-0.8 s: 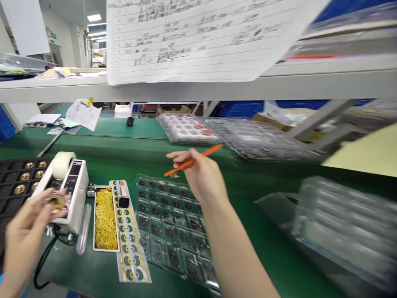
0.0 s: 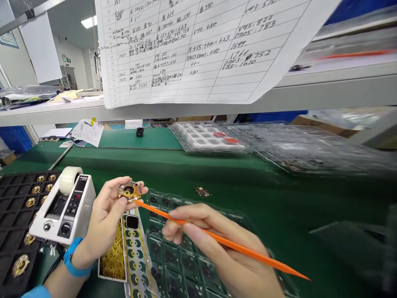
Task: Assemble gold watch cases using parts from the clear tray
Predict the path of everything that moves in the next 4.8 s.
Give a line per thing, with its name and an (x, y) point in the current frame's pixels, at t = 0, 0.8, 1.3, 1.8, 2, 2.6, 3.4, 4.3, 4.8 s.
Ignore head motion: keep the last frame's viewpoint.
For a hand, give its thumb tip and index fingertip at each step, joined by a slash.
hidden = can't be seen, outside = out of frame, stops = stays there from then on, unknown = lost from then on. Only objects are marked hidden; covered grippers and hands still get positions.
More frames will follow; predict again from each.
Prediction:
orange plastic pry stick: (220, 240) (175, 218) (176, 228) (174, 221) (157, 234) (205, 208) (155, 218) (157, 198) (128, 212)
gold watch case: (130, 192) (122, 187) (120, 186) (131, 192) (127, 190) (131, 199) (136, 199) (122, 185) (118, 189)
left hand: (128, 195)/(132, 181) (120, 191)/(123, 178) (120, 187)/(121, 177) (131, 193)/(130, 181) (128, 190)/(129, 180) (140, 201)/(137, 189) (134, 199)/(141, 188) (121, 190)/(124, 174) (116, 196)/(120, 178)
right hand: (184, 221)/(170, 221) (155, 212)/(139, 208) (151, 216)/(135, 208) (149, 206)/(139, 196) (142, 213)/(127, 203) (184, 190)/(163, 191) (144, 200)/(140, 202) (138, 197)/(143, 206) (118, 216)/(120, 218)

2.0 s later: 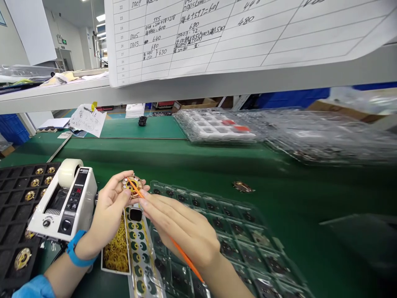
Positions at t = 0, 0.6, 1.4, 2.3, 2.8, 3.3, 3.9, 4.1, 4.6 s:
orange plastic pry stick: (169, 236) (232, 207) (165, 215) (165, 192) (130, 205) (127, 209) (285, 250) (284, 267) (311, 277)
gold watch case: (133, 185) (137, 195) (142, 195) (126, 180) (123, 186) (118, 186) (127, 187) (137, 188) (137, 192)
left hand: (134, 185)/(134, 174) (147, 197)/(144, 184) (140, 195)/(148, 182) (125, 185)/(128, 167) (121, 193)/(125, 172) (117, 194)/(121, 172) (130, 192)/(132, 172) (137, 192)/(137, 174) (142, 191)/(139, 177)
right hand: (150, 211)/(134, 201) (203, 185)/(175, 187) (151, 196)/(146, 198) (143, 191)/(149, 200) (120, 210)/(122, 211) (116, 209)/(124, 216) (273, 248)/(274, 255) (275, 267)/(277, 266) (263, 259)/(266, 253)

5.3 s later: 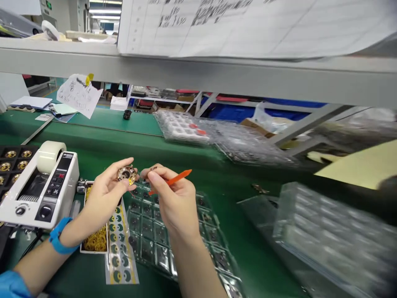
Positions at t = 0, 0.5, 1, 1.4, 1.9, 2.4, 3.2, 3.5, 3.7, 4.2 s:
orange plastic pry stick: (172, 181) (182, 180) (177, 180) (175, 180) (167, 180) (156, 180) (152, 179) (154, 174) (146, 177) (188, 225)
gold watch case: (127, 175) (136, 178) (139, 176) (140, 179) (137, 180) (136, 178) (132, 176) (132, 175) (131, 175) (128, 179)
dark watch part with blue tab: (151, 170) (150, 173) (144, 176) (143, 177) (139, 178) (136, 177) (132, 175) (132, 174) hidden hidden
left hand: (131, 179)/(135, 160) (136, 185)/(145, 166) (134, 183)/(152, 163) (136, 186)/(152, 164) (138, 185)/(151, 168) (138, 180)/(146, 170) (134, 177)/(136, 169) (135, 176)/(136, 168) (131, 177)/(139, 175) (133, 181)/(127, 173)
right hand: (148, 171)/(145, 181) (152, 175)/(151, 182) (146, 179)/(148, 185) (145, 179)/(147, 187) (144, 177)/(145, 186) (142, 177)/(142, 184) (139, 176)/(144, 180) (139, 174)/(141, 180) (143, 175)/(141, 181) (153, 189)/(147, 193)

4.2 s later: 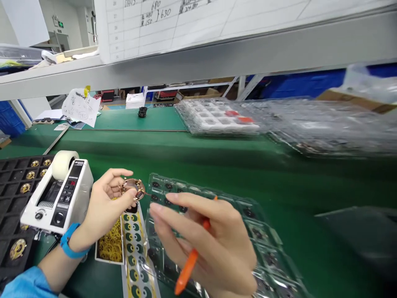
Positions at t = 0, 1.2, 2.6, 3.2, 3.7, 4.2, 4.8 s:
orange plastic pry stick: (196, 248) (167, 214) (170, 200) (175, 191) (178, 184) (162, 184) (163, 185)
gold watch case: (133, 189) (134, 192) (147, 181) (154, 175) (160, 169) (132, 190) (146, 199)
left hand: (138, 191)/(132, 182) (139, 196)/(141, 188) (135, 196)/(147, 184) (40, 238)/(48, 249) (63, 237)/(67, 252) (139, 194)/(136, 211) (138, 193)/(137, 207)
right hand: (156, 201)/(147, 206) (145, 189)/(140, 192) (145, 185)/(149, 202) unknown

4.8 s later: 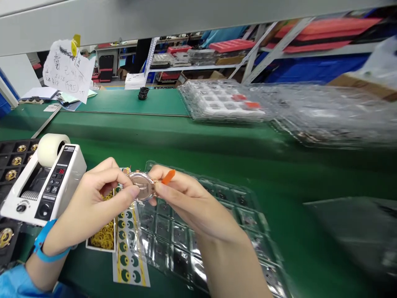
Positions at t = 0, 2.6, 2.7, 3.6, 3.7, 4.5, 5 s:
orange plastic pry stick: (167, 177) hidden (215, 185) (213, 259) (201, 257) (199, 250) hidden
gold watch case: (141, 186) (184, 160) stops
gold watch case: (5, 238) (3, 209) (53, 213) (121, 163) (120, 163) (133, 172) (145, 186)
left hand: (135, 185)/(133, 203) outside (30, 213)/(28, 212) (120, 165)/(125, 137) (119, 164)/(124, 138) (133, 172)/(142, 151) (159, 196)/(161, 166)

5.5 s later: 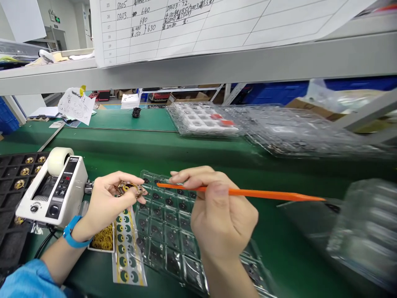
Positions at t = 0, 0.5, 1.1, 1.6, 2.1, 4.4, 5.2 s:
orange plastic pry stick: (239, 192) (163, 210) (165, 198) (133, 183) (170, 184) (187, 194) (199, 184)
gold watch case: (128, 190) (133, 183) (138, 179) (101, 163) (91, 161) (150, 187) (142, 183)
dark watch part with blue tab: hidden hidden hidden hidden hidden (159, 185) (164, 178)
left hand: (140, 189)/(143, 187) (137, 182)/(145, 171) (133, 186)/(142, 167) (108, 165)/(104, 150) (103, 170)/(95, 146) unknown
right hand: (215, 180)/(181, 191) (146, 183)/(141, 185) (147, 186)/(146, 195) (124, 183)/(123, 189) (157, 180)/(157, 187) (162, 192)/(165, 203) (167, 179)/(164, 188)

